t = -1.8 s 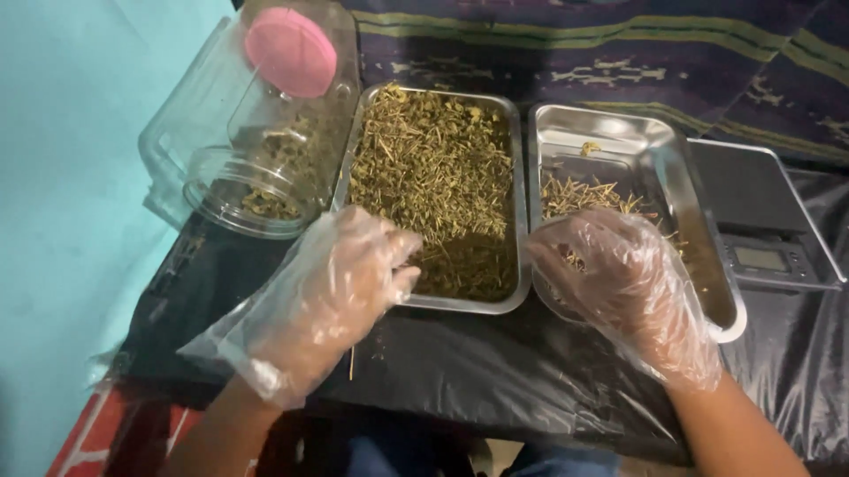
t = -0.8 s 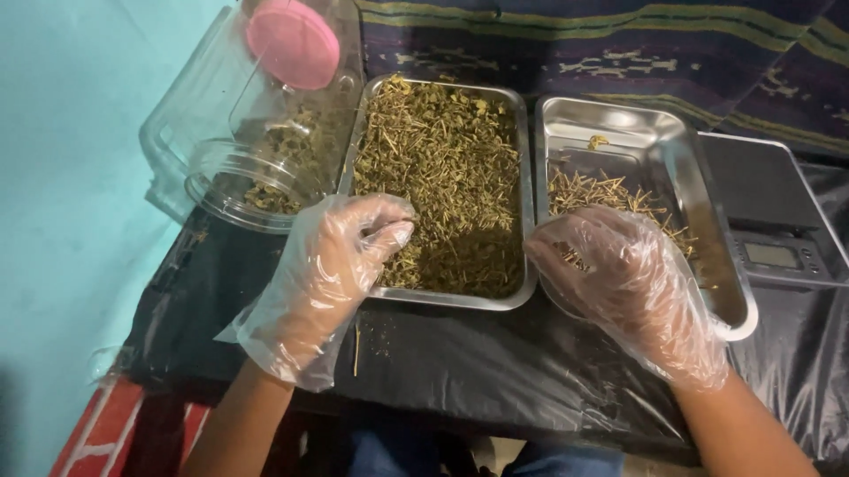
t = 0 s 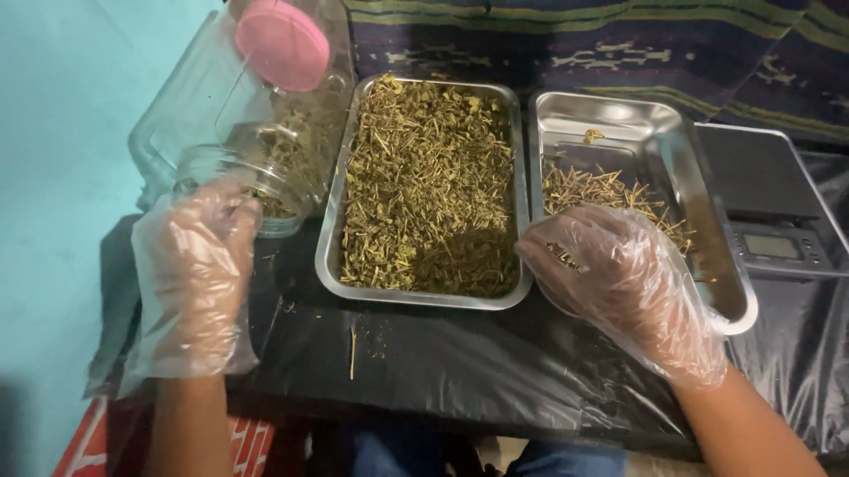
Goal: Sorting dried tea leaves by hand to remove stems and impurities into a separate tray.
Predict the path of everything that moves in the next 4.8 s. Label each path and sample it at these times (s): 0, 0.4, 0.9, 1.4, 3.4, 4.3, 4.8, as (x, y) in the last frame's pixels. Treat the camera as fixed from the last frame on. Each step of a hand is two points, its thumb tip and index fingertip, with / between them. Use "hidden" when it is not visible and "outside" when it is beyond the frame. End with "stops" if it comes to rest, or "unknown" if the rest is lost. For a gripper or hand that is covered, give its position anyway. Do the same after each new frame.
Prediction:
left hand: (246, 195)/(241, 184) (262, 204)/(248, 211) (397, 259)/(386, 233) (453, 161)/(433, 168) (424, 168)/(367, 154) (410, 199)/(433, 173) (345, 153)/(410, 152)
right hand: (519, 244)/(534, 240) (521, 244)/(532, 244) (517, 244)/(537, 238) (515, 228)/(517, 215) (548, 226)/(500, 188) (503, 182)/(469, 189) (518, 183)/(512, 188)

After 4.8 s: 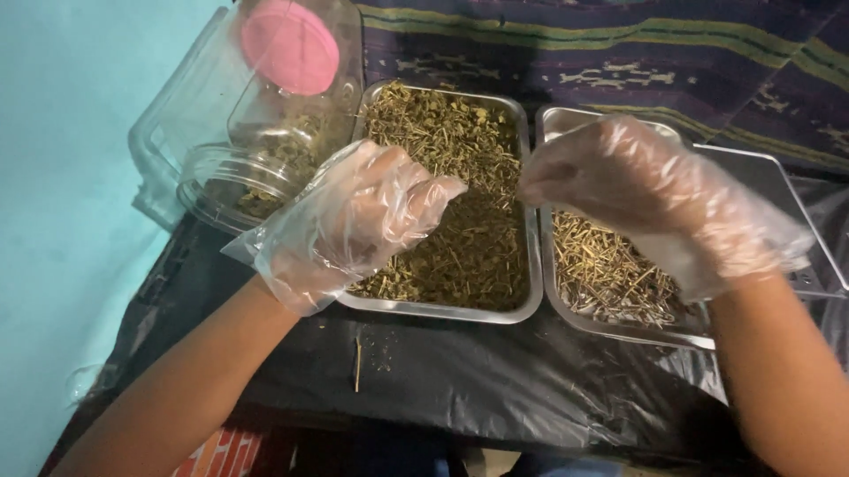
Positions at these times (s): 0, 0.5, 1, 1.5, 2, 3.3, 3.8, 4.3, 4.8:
left hand: (363, 155)/(425, 156) (428, 241)/(460, 183) (415, 211)/(458, 177) (402, 200)/(459, 179) (410, 200)/(452, 184) (435, 186)/(446, 193) (404, 201)/(454, 177) (398, 195)/(452, 174) (388, 200)/(444, 172)
right hand: (531, 189)/(524, 194) (509, 179)/(507, 185) (489, 202)/(490, 215) (562, 154)/(556, 151) (499, 173)/(474, 151) (485, 168)/(480, 171) (511, 183)/(494, 166) (620, 176)/(597, 186) (467, 165)/(444, 154)

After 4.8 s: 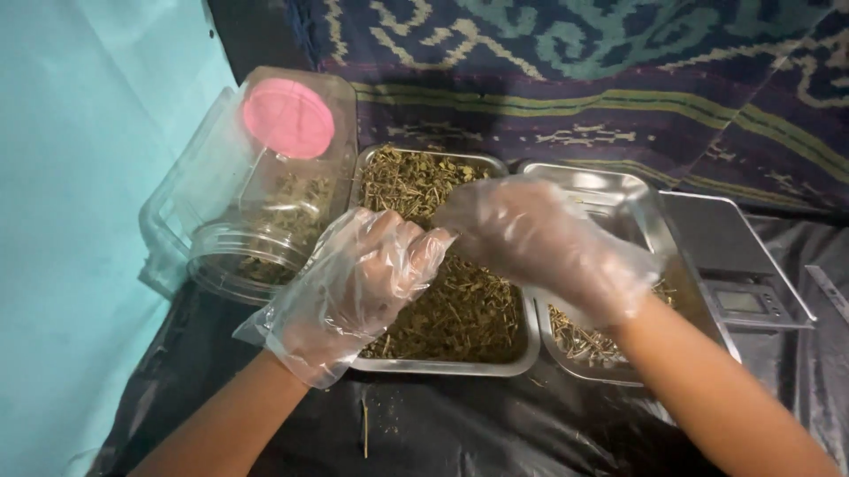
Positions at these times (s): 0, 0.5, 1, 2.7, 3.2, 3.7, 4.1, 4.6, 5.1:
left hand: (389, 258)/(441, 232) (392, 268)/(441, 232) (401, 265)/(428, 232) (441, 253)/(439, 230) (421, 290)/(427, 251) (386, 250)/(390, 221) (387, 235)/(389, 227) (382, 272)/(395, 223) (410, 301)/(396, 222)
right hand: (462, 223)/(438, 212) (453, 220)/(434, 216) (470, 243)/(468, 246) (567, 240)/(578, 258) (558, 216)/(531, 240) (517, 245)/(530, 261) (505, 253)/(504, 259) (536, 246)/(529, 251) (485, 336)/(429, 273)

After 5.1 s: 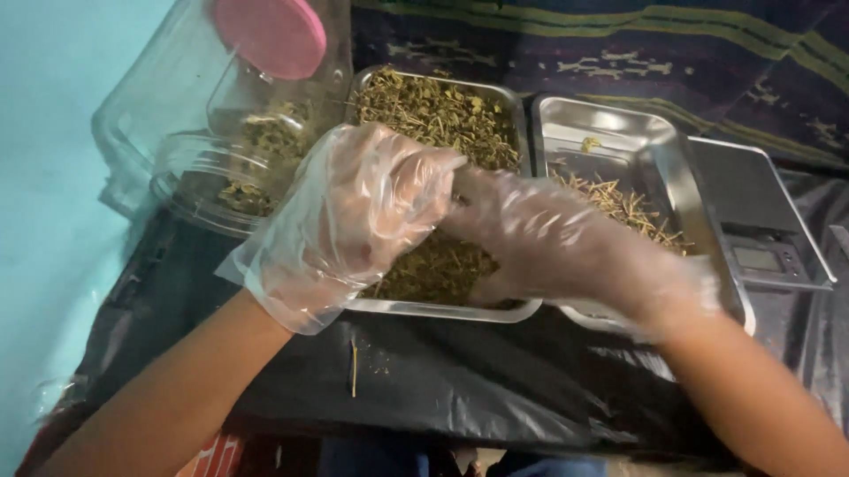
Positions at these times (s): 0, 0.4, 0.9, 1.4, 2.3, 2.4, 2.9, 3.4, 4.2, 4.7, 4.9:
left hand: (413, 234)/(400, 132) (451, 178)/(452, 176) (431, 164)/(409, 124) (436, 165)/(422, 131) (454, 195)/(443, 159) (389, 209)/(399, 134) (431, 223)/(410, 130) (454, 178)/(459, 165) (413, 176)/(426, 165) (381, 122)/(394, 149) (373, 121)/(391, 138)
right hand: (490, 281)/(433, 211) (438, 213)/(432, 195) (469, 140)/(478, 148) (535, 164)/(520, 137) (475, 170)/(471, 182) (477, 175)/(472, 176) (476, 168)/(475, 168) (626, 163)/(611, 157) (567, 172)/(565, 181) (502, 257)/(465, 193) (465, 188)/(496, 212)

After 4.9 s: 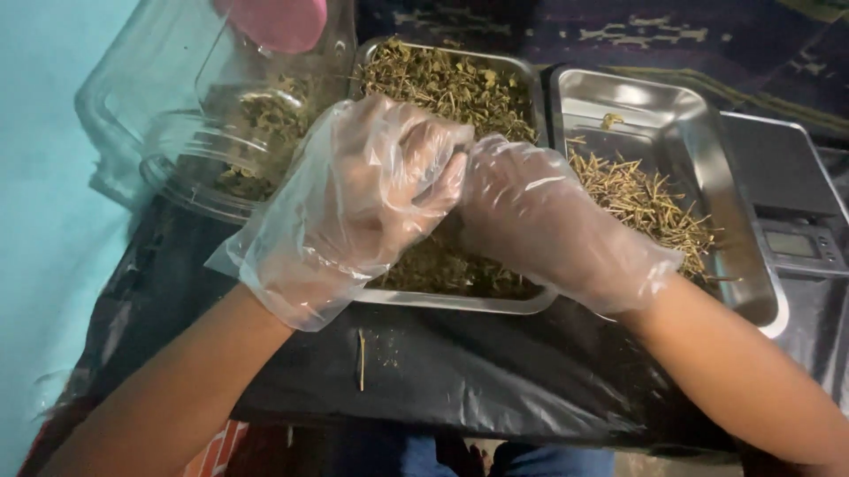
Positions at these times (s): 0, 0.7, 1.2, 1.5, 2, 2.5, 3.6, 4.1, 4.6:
left hand: (377, 96)/(397, 115) (438, 161)/(415, 133) (442, 148)/(437, 138) (420, 148)/(439, 152) (429, 146)/(438, 141) (428, 145)/(436, 143) (484, 219)/(467, 181) (449, 219)/(451, 204) (444, 173)/(456, 162)
right hand: (478, 169)/(511, 194) (455, 188)/(441, 167) (457, 180)/(437, 150) (488, 129)/(491, 149) (490, 213)/(469, 201) (486, 206)/(479, 207) (488, 217)/(486, 202) (490, 200)/(477, 162) (590, 172)/(586, 160)

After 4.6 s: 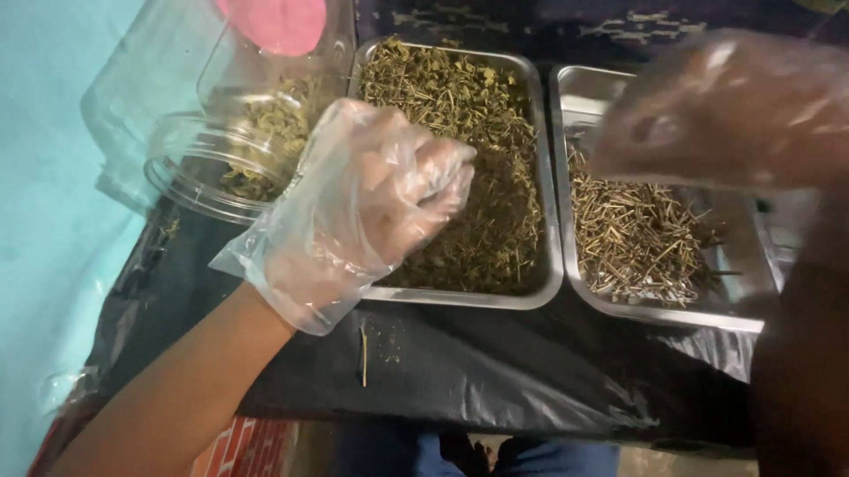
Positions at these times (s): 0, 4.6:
left hand: (441, 175)/(452, 164) (458, 225)/(467, 193)
right hand: (586, 172)/(582, 160) (501, 202)/(497, 202)

